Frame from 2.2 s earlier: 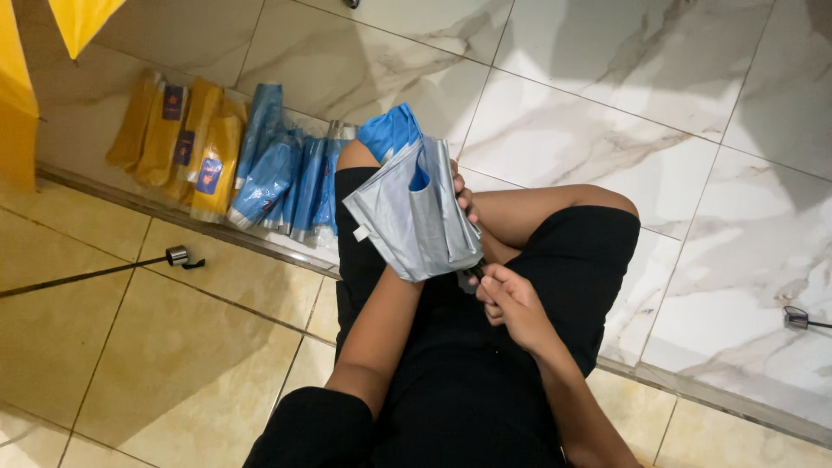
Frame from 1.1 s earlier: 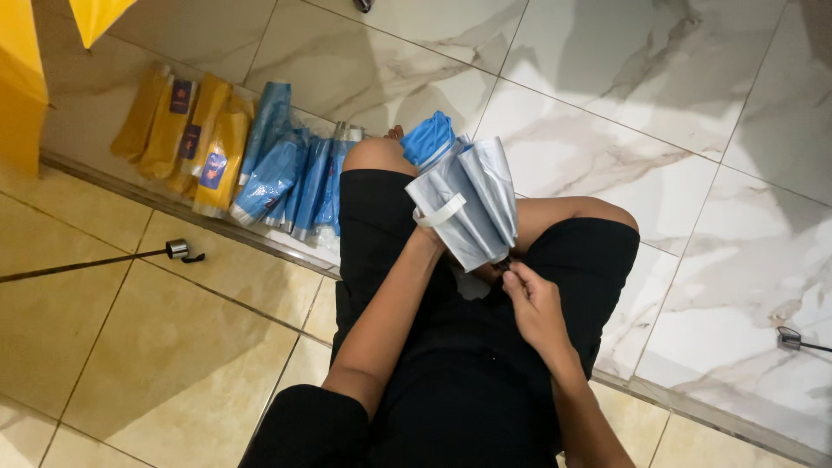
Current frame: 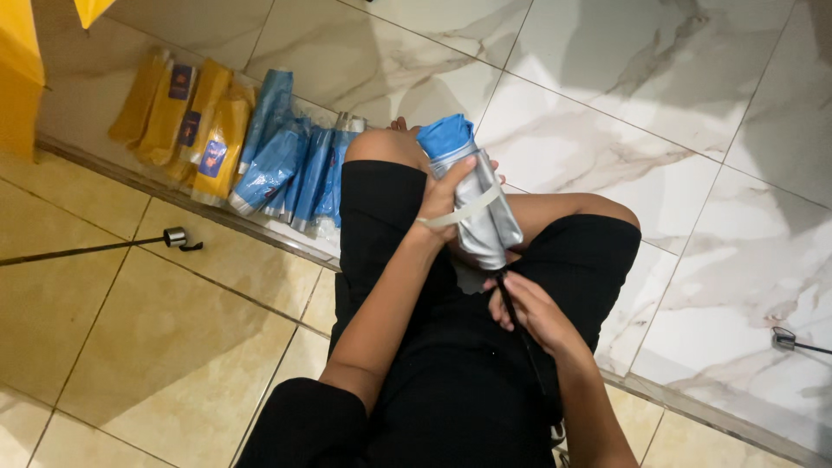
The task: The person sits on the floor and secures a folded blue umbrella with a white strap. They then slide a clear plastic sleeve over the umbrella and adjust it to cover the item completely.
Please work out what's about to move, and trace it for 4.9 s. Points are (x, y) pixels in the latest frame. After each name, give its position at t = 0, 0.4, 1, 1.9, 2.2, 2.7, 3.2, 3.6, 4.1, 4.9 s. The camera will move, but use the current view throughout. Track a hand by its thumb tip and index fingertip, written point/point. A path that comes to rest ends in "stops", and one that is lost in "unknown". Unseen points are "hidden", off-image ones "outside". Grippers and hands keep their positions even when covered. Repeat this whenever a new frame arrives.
blue and silver folding umbrella: (471, 198) (476, 188) (472, 182) (469, 183) (462, 188) (453, 197) (460, 188) (459, 188) (462, 190) (459, 182)
left hand: (479, 160)/(484, 154) (483, 157)/(470, 161) (475, 151)/(467, 157) (464, 147)/(456, 150) (461, 171)/(476, 146) (458, 175)/(468, 163) (460, 154)/(468, 152) (462, 153)/(467, 158) (466, 153)/(468, 161) (463, 139)/(465, 145)
right hand: (504, 278)/(486, 281) (484, 248)/(499, 229) (481, 237)/(484, 219) (504, 253)/(506, 256) (510, 258)/(500, 274) (503, 269)/(496, 289) (485, 235)/(488, 230) (480, 240)/(478, 239) (489, 240)/(481, 232) (509, 257)/(500, 253)

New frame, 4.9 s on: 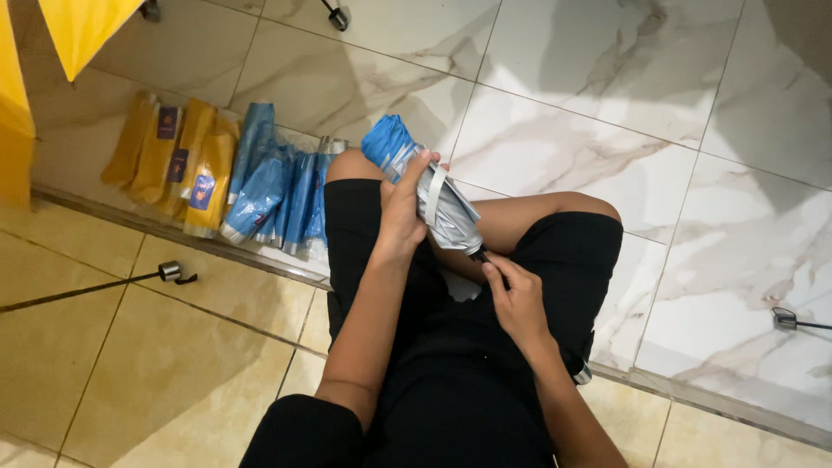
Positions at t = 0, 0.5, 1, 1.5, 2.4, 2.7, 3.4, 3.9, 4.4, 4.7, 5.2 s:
blue and silver folding umbrella: (432, 191) (428, 203) (436, 198) (428, 216) (431, 205) (431, 199) (407, 181) (404, 182) (416, 187) (423, 194) (422, 191)
left hand: (431, 151)/(435, 156) (430, 179)/(441, 177) (438, 161)/(445, 172) (417, 196)/(419, 190) (443, 168)/(438, 171) (445, 171)/(436, 170) (419, 151)/(424, 168) (411, 152)/(407, 169) (428, 154)/(421, 163) (433, 156)/(428, 172) (429, 151)/(427, 169)
right hand: (487, 259)/(479, 257) (493, 270)/(493, 294) (489, 267)/(483, 278) (483, 287)/(484, 304) (442, 244)/(465, 208) (441, 245)/(462, 218) (479, 248)/(480, 250) (472, 263)/(468, 285) (474, 269)/(469, 294) (476, 269)/(470, 300) (479, 261)/(483, 251)

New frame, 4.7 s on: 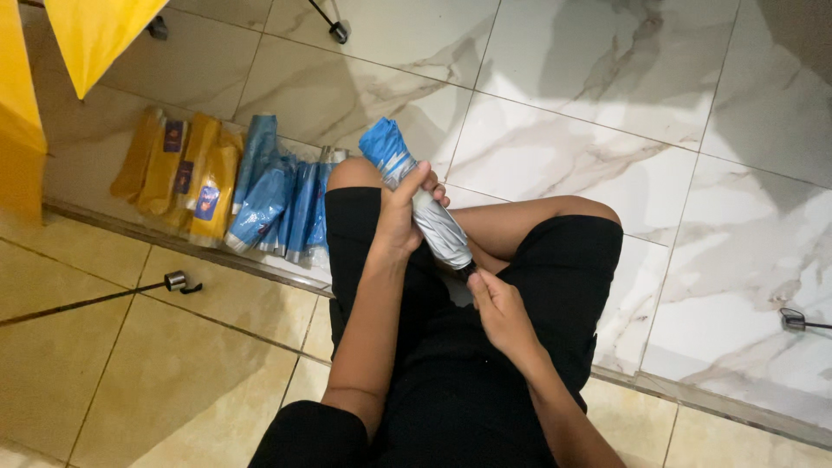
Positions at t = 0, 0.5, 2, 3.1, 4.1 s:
blue and silver folding umbrella: (421, 199) (420, 196) (455, 223) (481, 201) (434, 215)
left hand: (430, 162)/(425, 177) (426, 157)/(424, 175) (429, 192)/(411, 137) (443, 201)/(386, 148) (416, 169)/(420, 153)
right hand: (475, 273)/(470, 303) (478, 264)/(482, 254) (474, 285)/(481, 260) (533, 240)/(550, 205) (483, 260)/(478, 250)

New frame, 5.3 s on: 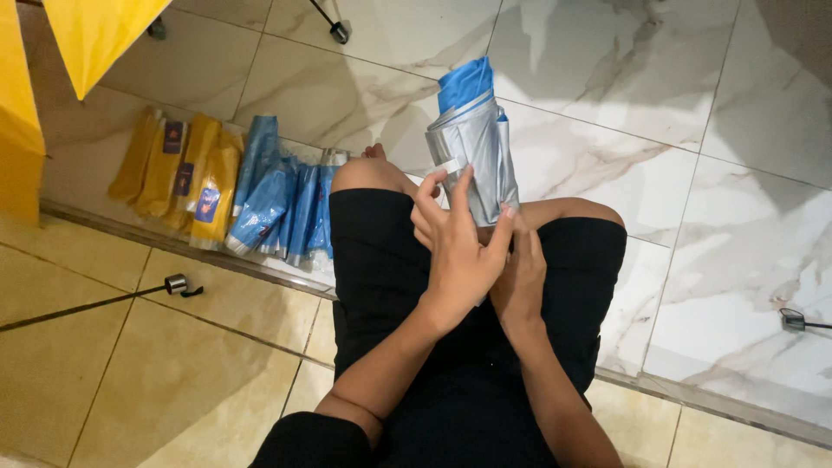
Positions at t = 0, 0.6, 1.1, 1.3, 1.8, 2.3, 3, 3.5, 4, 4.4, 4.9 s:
blue and silver folding umbrella: (474, 149) (465, 156) (439, 185) (430, 174) (421, 197) (426, 183) (421, 209) (434, 201) stops
left hand: (513, 214)/(471, 166) (494, 171)/(480, 159) (466, 204)/(484, 197) (462, 167)/(465, 173) (421, 183)/(436, 172) (440, 157)/(442, 154) (412, 194)/(416, 189) (446, 179)/(443, 180) (447, 187)/(442, 187) (451, 164)/(444, 175) (434, 171)/(444, 184)
right hand: (495, 239)/(505, 212) (474, 251)/(519, 222) (489, 271)/(461, 258) (482, 263)/(482, 248) (482, 285)/(482, 306) (490, 273)/(477, 269) (483, 303)/(484, 321) (488, 291)/(482, 317) (488, 291)/(493, 319) (480, 280)/(467, 303) (486, 286)/(490, 304)

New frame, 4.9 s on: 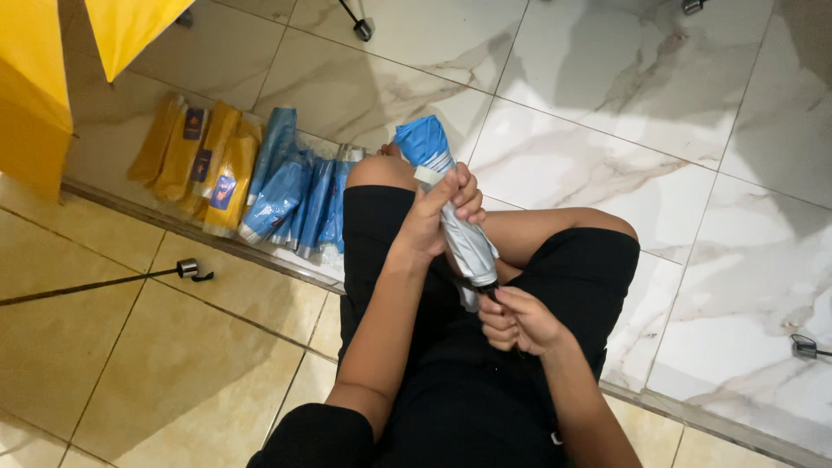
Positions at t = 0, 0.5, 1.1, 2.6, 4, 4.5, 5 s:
blue and silver folding umbrella: (450, 204) (470, 208) (467, 210) (463, 202) (440, 215) (439, 231) (465, 188)
left hand: (454, 172)/(463, 185) (448, 198)/(484, 177) (444, 174)/(489, 169) (465, 181)/(462, 177) (426, 151)/(426, 156) (408, 186)/(407, 189) (473, 153)/(460, 146)
right hand: (497, 289)/(500, 308) (486, 194)/(481, 168) (495, 183)/(489, 182) (481, 214)/(480, 218) (501, 286)/(492, 297) (500, 297)/(501, 315) (513, 271)/(503, 279)

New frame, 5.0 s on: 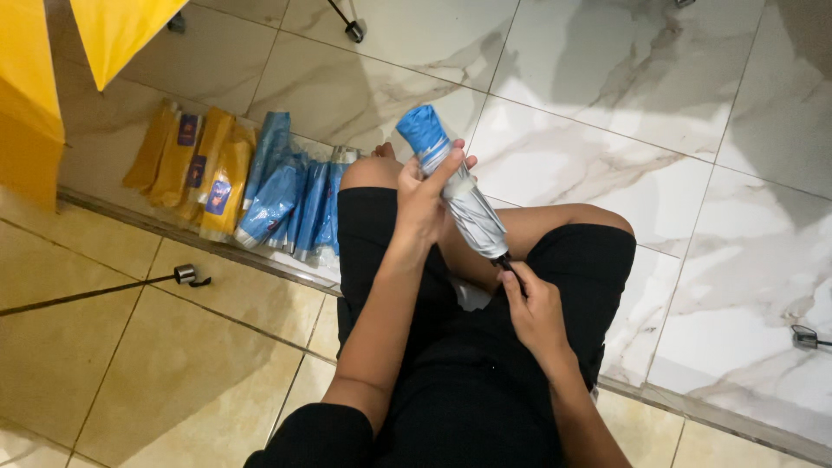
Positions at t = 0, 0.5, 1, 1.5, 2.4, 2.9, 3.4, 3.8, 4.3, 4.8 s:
blue and silver folding umbrella: (456, 187) (438, 206) (444, 177) (440, 176) (410, 173) (423, 173) (422, 174) (431, 184) (452, 189) (457, 188)
left hand: (462, 152)/(451, 145) (423, 175)/(435, 173) (480, 181)/(478, 175) (459, 185)/(469, 190) (443, 163)/(437, 159) (455, 184)/(451, 198) (453, 196)/(443, 202) (471, 191)/(460, 204) (497, 197)/(494, 207) (507, 196)/(507, 203)
right hand: (506, 269)/(497, 277) (495, 287)/(493, 309) (499, 269)/(487, 271) (492, 279)/(483, 297) (487, 262)/(481, 276) (498, 271)/(488, 295) (481, 278)/(479, 300) (489, 267)/(503, 235) (462, 260)/(500, 224) (475, 252)/(501, 215)

